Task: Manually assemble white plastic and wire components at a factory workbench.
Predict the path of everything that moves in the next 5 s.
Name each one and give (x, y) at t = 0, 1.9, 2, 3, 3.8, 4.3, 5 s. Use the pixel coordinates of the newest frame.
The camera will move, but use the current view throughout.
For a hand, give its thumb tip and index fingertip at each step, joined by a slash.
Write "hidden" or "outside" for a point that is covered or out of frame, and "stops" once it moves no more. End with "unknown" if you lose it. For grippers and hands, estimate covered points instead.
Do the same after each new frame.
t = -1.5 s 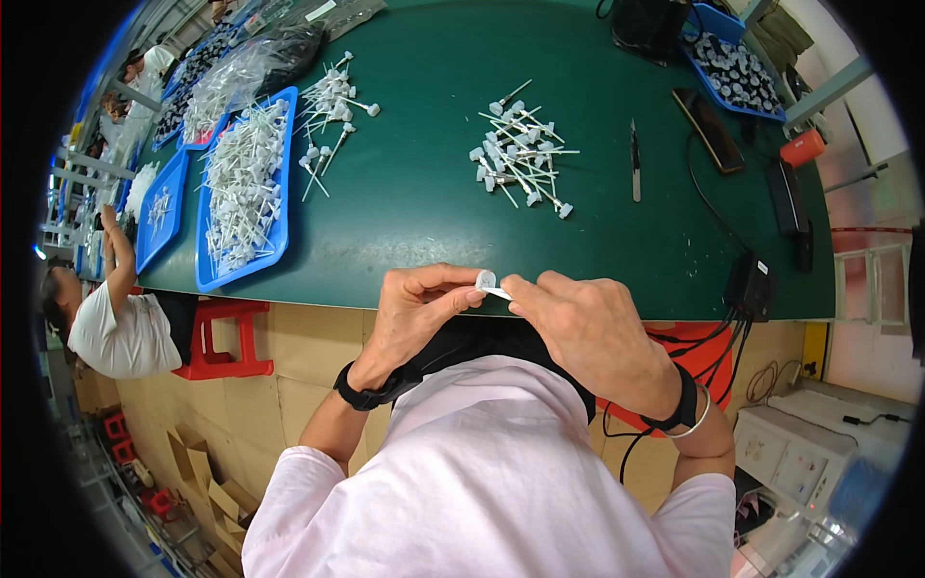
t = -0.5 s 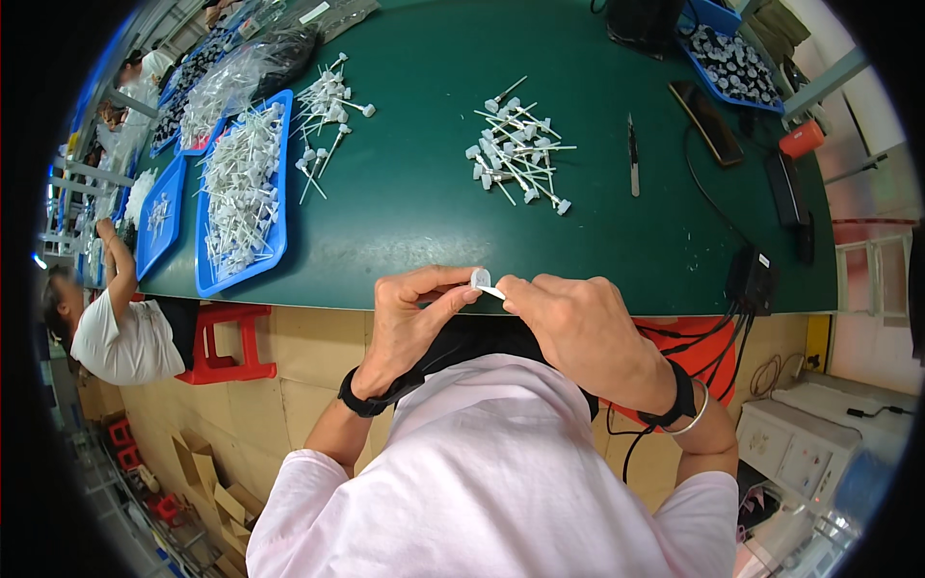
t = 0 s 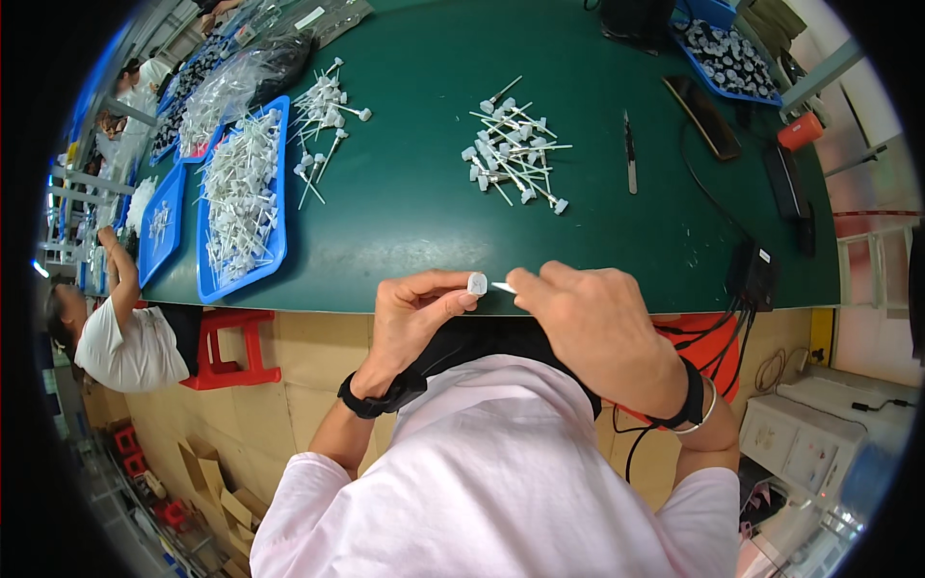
right hand: (534, 310)/(531, 289) (519, 292)/(542, 303) (519, 292)/(542, 303) (520, 293)/(524, 306) (525, 298)/(547, 309) (521, 306)/(527, 301) (536, 308)/(542, 293)

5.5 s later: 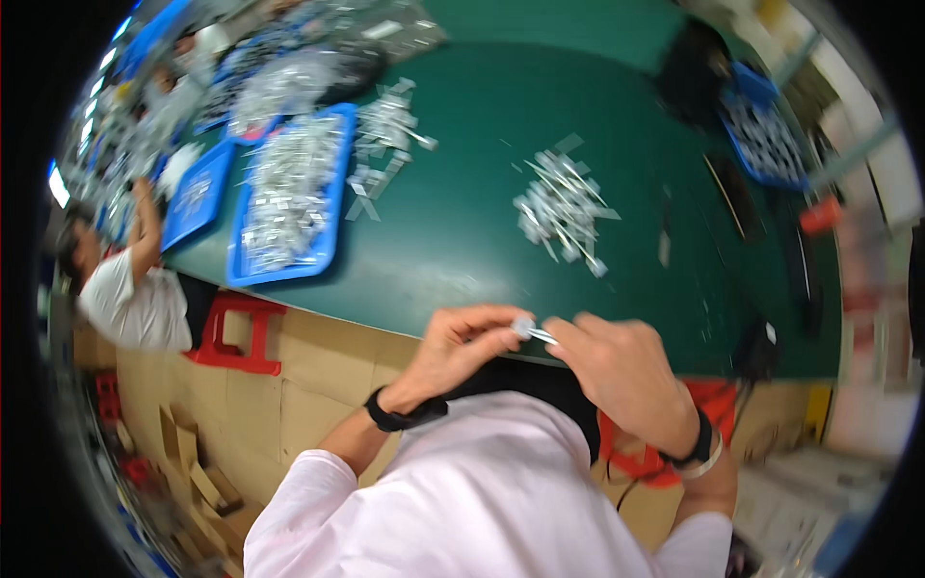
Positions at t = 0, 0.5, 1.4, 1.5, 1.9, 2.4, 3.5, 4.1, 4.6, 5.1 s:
white-tipped tweezers: (546, 337) (594, 330) (591, 322) (569, 311) (548, 301) (536, 309) (531, 323) stops
white plastic cap with stem: hidden hidden (483, 229) (498, 254) (503, 281) (512, 298) (517, 303) (517, 304) stops
white plastic cap with stem: hidden hidden (518, 259) (542, 290) (596, 290) stops
left hand: (512, 334)/(525, 318) (302, 202)/(288, 180) (487, 234)/(474, 220) (505, 269)/(499, 239) (510, 300)/(514, 273) (506, 315)/(518, 285) (505, 316)/(513, 293) (509, 316)/(515, 294) (510, 321)/(516, 300) (513, 324)/(517, 303)
right hand: (559, 351)/(563, 337) (594, 341)/(594, 317) (587, 334)/(587, 314) (567, 325)/(565, 302) (548, 314)/(545, 295) (540, 321)/(540, 307) (534, 323)/(525, 334) (535, 335)/(536, 320) (537, 337)/(545, 323) (540, 340)/(547, 328)

